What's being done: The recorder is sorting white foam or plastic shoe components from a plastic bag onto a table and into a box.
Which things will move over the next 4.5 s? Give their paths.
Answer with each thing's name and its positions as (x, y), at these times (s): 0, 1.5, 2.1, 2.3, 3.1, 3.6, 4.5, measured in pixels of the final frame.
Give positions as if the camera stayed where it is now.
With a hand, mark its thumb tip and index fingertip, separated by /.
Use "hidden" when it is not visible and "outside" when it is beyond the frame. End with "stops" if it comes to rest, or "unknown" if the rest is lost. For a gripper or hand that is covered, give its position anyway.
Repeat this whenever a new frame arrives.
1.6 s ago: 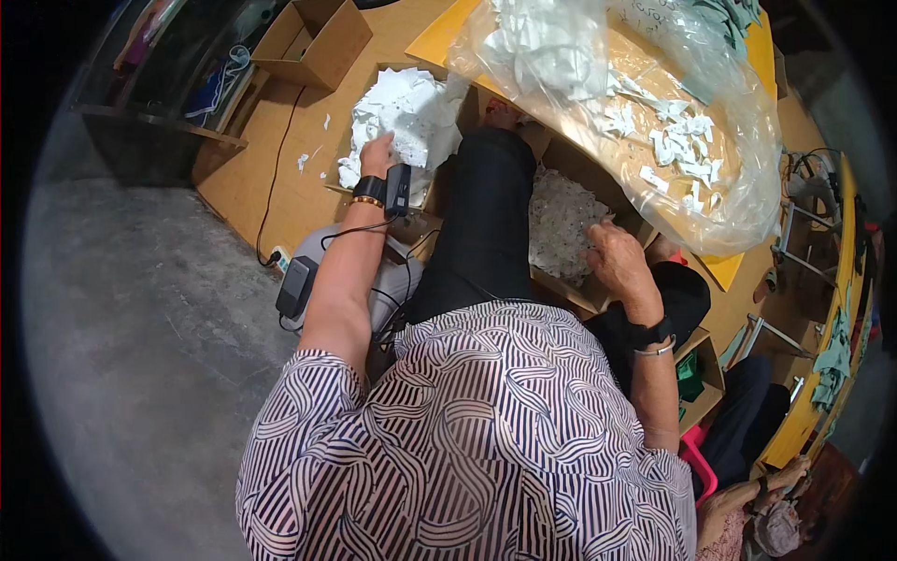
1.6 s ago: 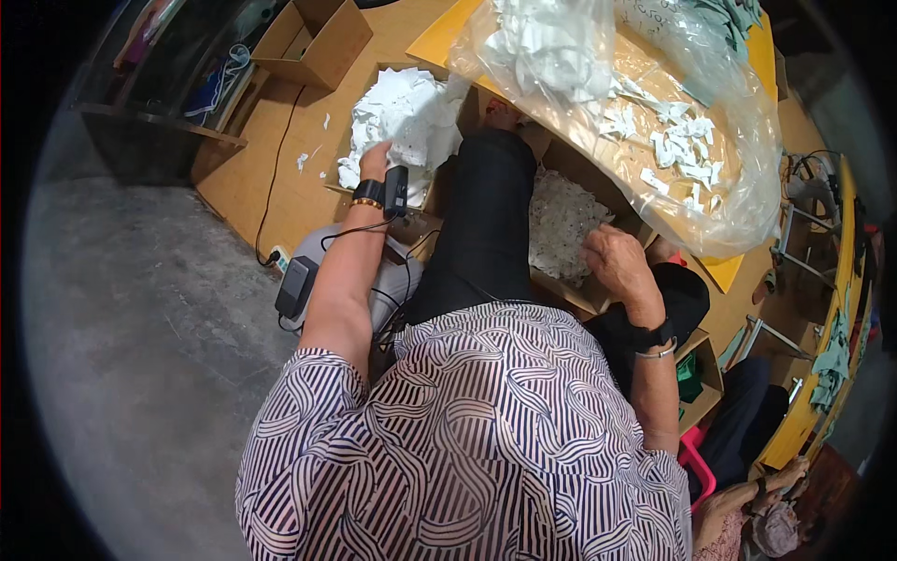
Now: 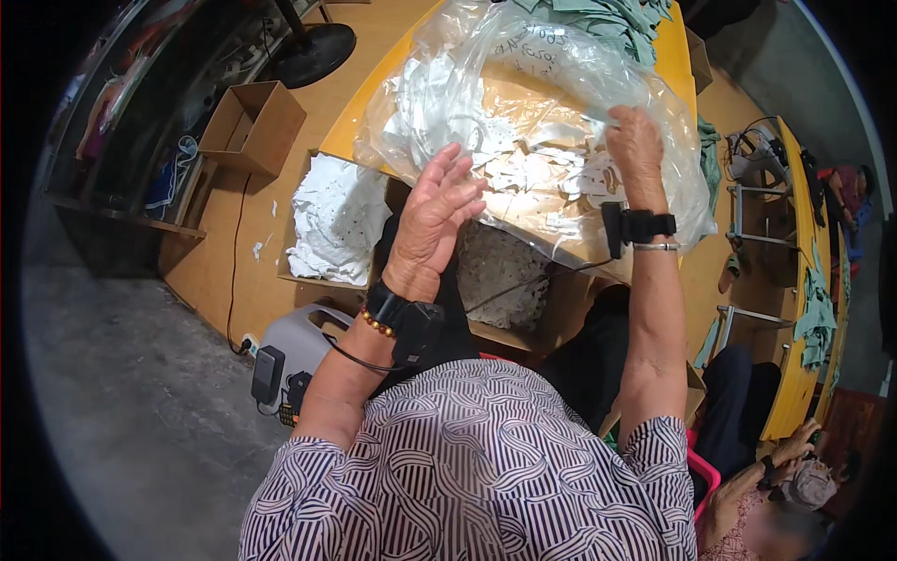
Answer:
white speckled fabric piece: hidden (546, 221) (510, 209) (509, 192) (482, 216) (455, 207) (325, 198)
clear plastic bag: (547, 126) (547, 126) (547, 126) (547, 126) (547, 126) (547, 126) (509, 128)
left hand: (472, 187)/(462, 150) (547, 211)/(547, 178) (493, 174)/(511, 167) (481, 170)/(497, 154) (459, 180)/(495, 163) (419, 165)/(490, 156) (361, 190)/(339, 172)
right hand: (607, 124)/(604, 118) (561, 163)/(548, 175) (577, 185)/(571, 181) (594, 183)/(601, 160) (508, 265)/(506, 256) (526, 230)/(521, 226) (474, 129)/(483, 78)

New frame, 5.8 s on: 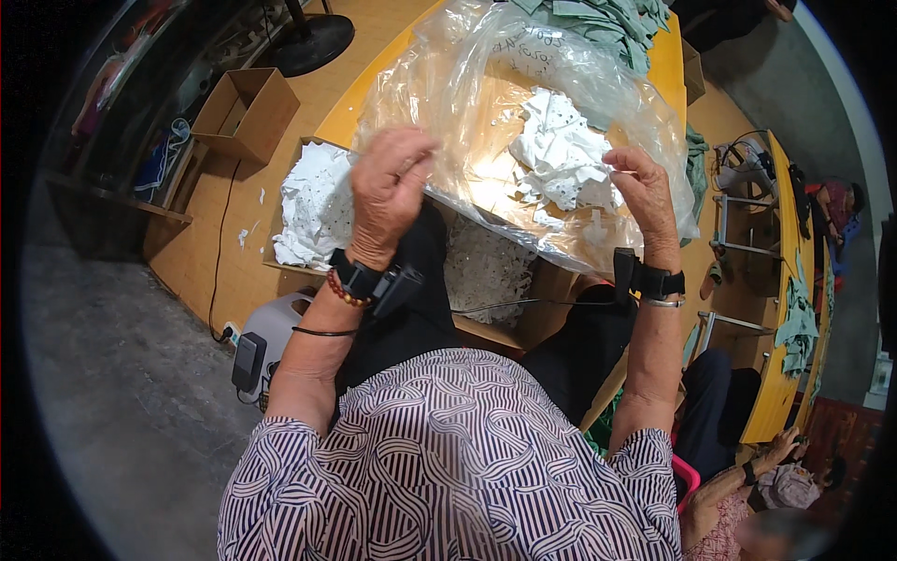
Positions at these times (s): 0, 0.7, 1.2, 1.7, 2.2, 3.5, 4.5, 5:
white speckled fabric piece: hidden (593, 130) (561, 190) (493, 197) (511, 183) (334, 186) hidden hidden
white speckled fabric piece: hidden hidden hidden hidden hidden hidden (493, 226) (448, 219)
left hand: (426, 158)/(432, 143) (521, 184)/(526, 164) (557, 177)/(527, 98) (498, 163)/(516, 158) (496, 151)/(502, 144) (312, 198)/(312, 194) (488, 203)/(503, 193) (444, 191)/(463, 184)
right hand: (613, 173)/(608, 161) (619, 111)/(614, 101) (561, 153)/(548, 138) (581, 149)/(583, 142) (518, 233)/(523, 240) (575, 183)/(584, 173) (554, 250)/(553, 240) (588, 185)/(596, 179)

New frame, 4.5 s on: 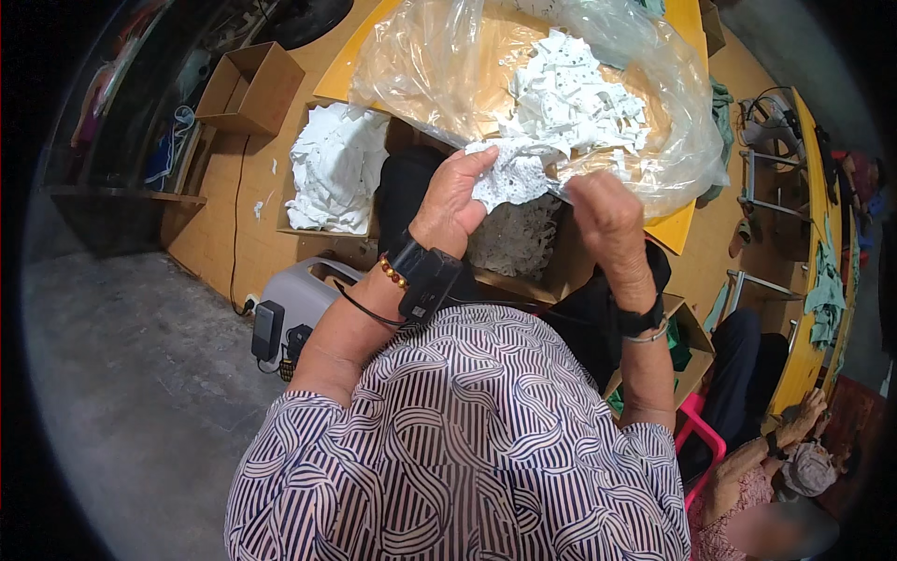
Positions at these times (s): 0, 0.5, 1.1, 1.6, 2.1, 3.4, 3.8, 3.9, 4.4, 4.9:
white speckled fabric piece: (510, 174) (462, 168) (440, 168) (435, 166) (343, 151) hidden hidden hidden hidden hidden
white speckled fabric piece: hidden hidden hidden hidden hidden (573, 161) (569, 153) (552, 141) (537, 139) (518, 132)
left hand: (502, 148)/(518, 138) (454, 138)/(474, 130) (420, 134)/(459, 126) (411, 161)/(419, 134) (325, 181)/(326, 185) (562, 138)/(573, 132) (545, 128)/(557, 126) (524, 108)/(541, 107) (502, 131)/(517, 118) (456, 129)/(468, 116)
right hand: (576, 195)/(574, 185) (609, 128)/(617, 121) (537, 181)/(540, 197) (578, 197)/(581, 178) (614, 91)/(622, 82) (579, 206)/(591, 180) (564, 206)/(568, 201) (566, 233)/(570, 230) (568, 199)/(583, 172) (592, 155)/(604, 164)

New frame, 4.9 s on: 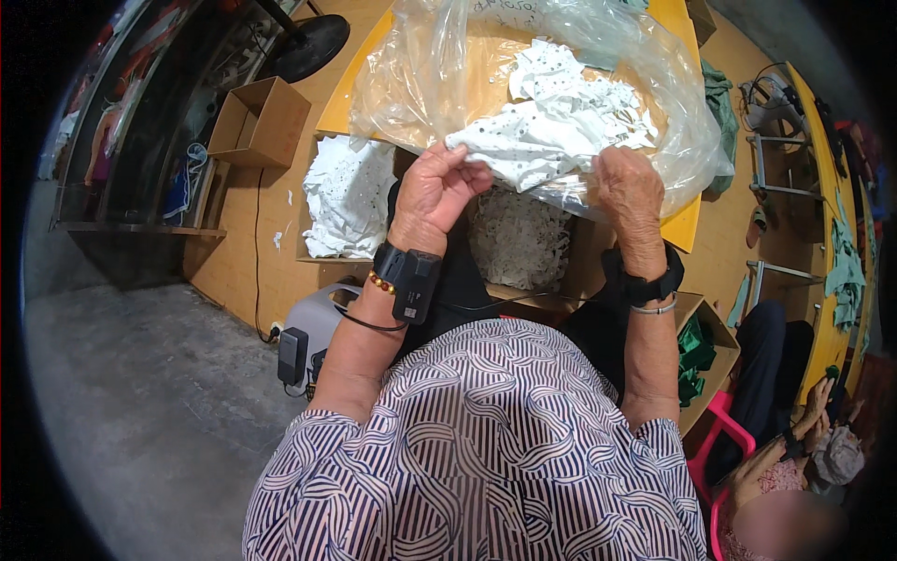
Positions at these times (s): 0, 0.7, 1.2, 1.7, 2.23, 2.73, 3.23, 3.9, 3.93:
bunch of white fabric pieces: (575, 93) (575, 93) (575, 93) (563, 112) (558, 106) stops
white speckled fabric piece: (519, 146) (521, 142) (523, 134) (481, 151) (450, 164) (439, 172) (499, 213) (362, 177) (354, 182)
left hand: (458, 149)/(469, 135) (462, 110)/(486, 101) (475, 106)/(504, 96) (451, 122)/(479, 113) (425, 142)/(438, 122) (406, 145)/(424, 126) (471, 187)/(497, 169) (334, 169)/(346, 150) (327, 168)/(339, 151)
right hand: (595, 160)/(607, 168) (565, 171)/(580, 165) (538, 170)/(551, 174) (587, 141)/(599, 115) (578, 115)/(586, 116) (563, 153)/(570, 164) (537, 195)/(517, 200) (556, 251)/(554, 233) (557, 249)/(556, 231)

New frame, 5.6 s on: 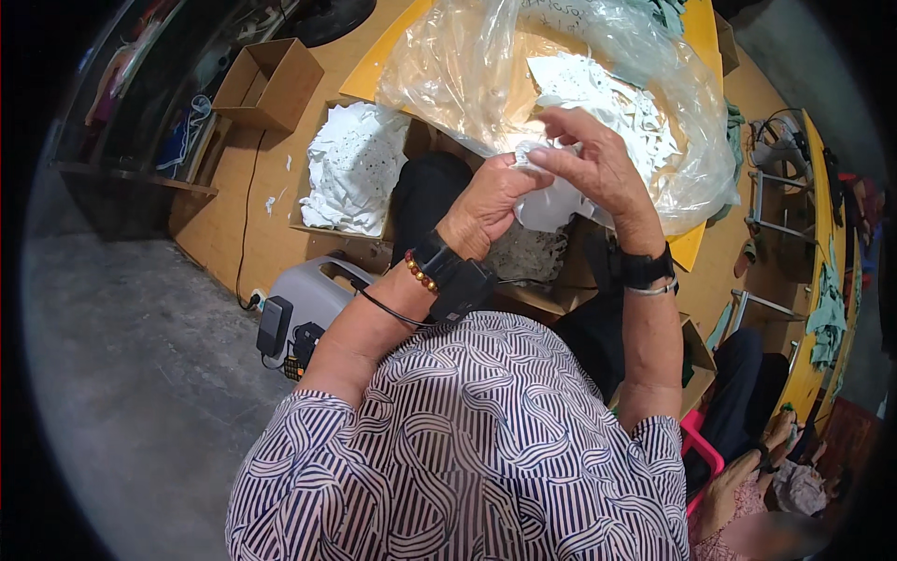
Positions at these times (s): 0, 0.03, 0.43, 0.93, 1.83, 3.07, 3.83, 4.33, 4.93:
white speckled fabric piece: (548, 194) (549, 198) (548, 189) (516, 148) (423, 175) (359, 164) (359, 164) hidden hidden
white speckled fabric piece: hidden hidden hidden hidden hidden (607, 116) (522, 207) (366, 156) (350, 160)
left hand: (544, 170)/(554, 151) (547, 174)/(557, 155) (547, 168)/(560, 156) (474, 113)/(484, 101) (408, 122)/(434, 112) (495, 139)/(527, 145) (521, 167)/(541, 168) (338, 148)/(337, 150) (525, 152)/(554, 158)
right hand: (549, 146)/(554, 125) (544, 150)/(549, 131) (645, 108)/(663, 91) (565, 178)/(566, 186) (586, 199)/(590, 187) (643, 102)/(630, 89) (551, 169)/(552, 163) (593, 132)/(597, 123) (621, 84)/(624, 79)

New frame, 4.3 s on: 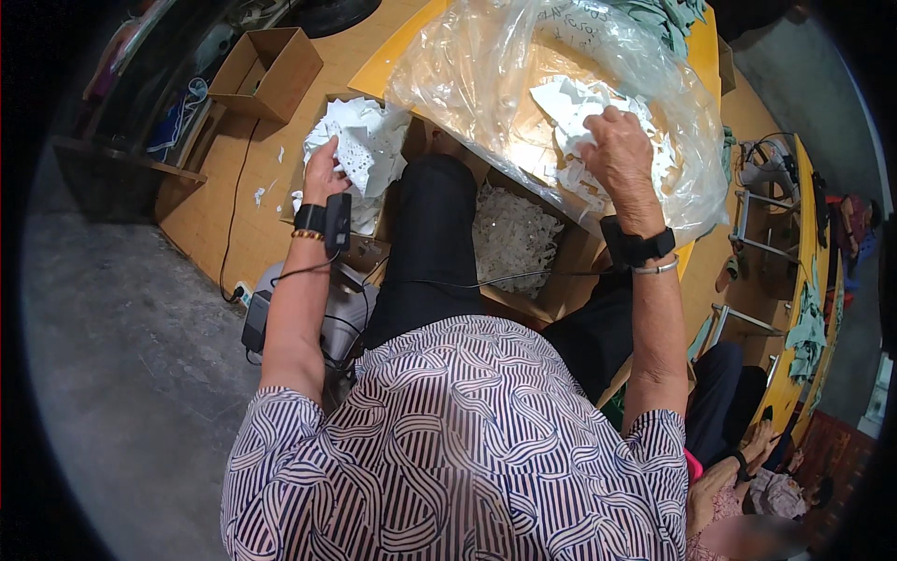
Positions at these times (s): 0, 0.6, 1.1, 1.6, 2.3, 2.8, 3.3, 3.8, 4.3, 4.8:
white speckled fabric piece: hidden (609, 128) (509, 174) (496, 171) (493, 164) (502, 164) (528, 207) (542, 219) (550, 208) (525, 214)
left hand: (334, 141)/(332, 144) (527, 159)/(554, 166) (510, 156)/(525, 144) (498, 156)/(509, 145) (495, 149)/(505, 134) (520, 187)/(527, 171) (534, 197)/(544, 192) (543, 207)/(554, 194) (547, 195)/(560, 181) (535, 194)/(549, 182)
right hand: (590, 143)/(595, 134) (622, 99)/(626, 95) (553, 240)/(556, 230) (557, 274)/(557, 264) (617, 348)/(618, 341) (546, 244)/(534, 227) (615, 343)/(609, 336) (584, 305)/(582, 294) (578, 260)/(577, 249) (594, 292)/(594, 280)

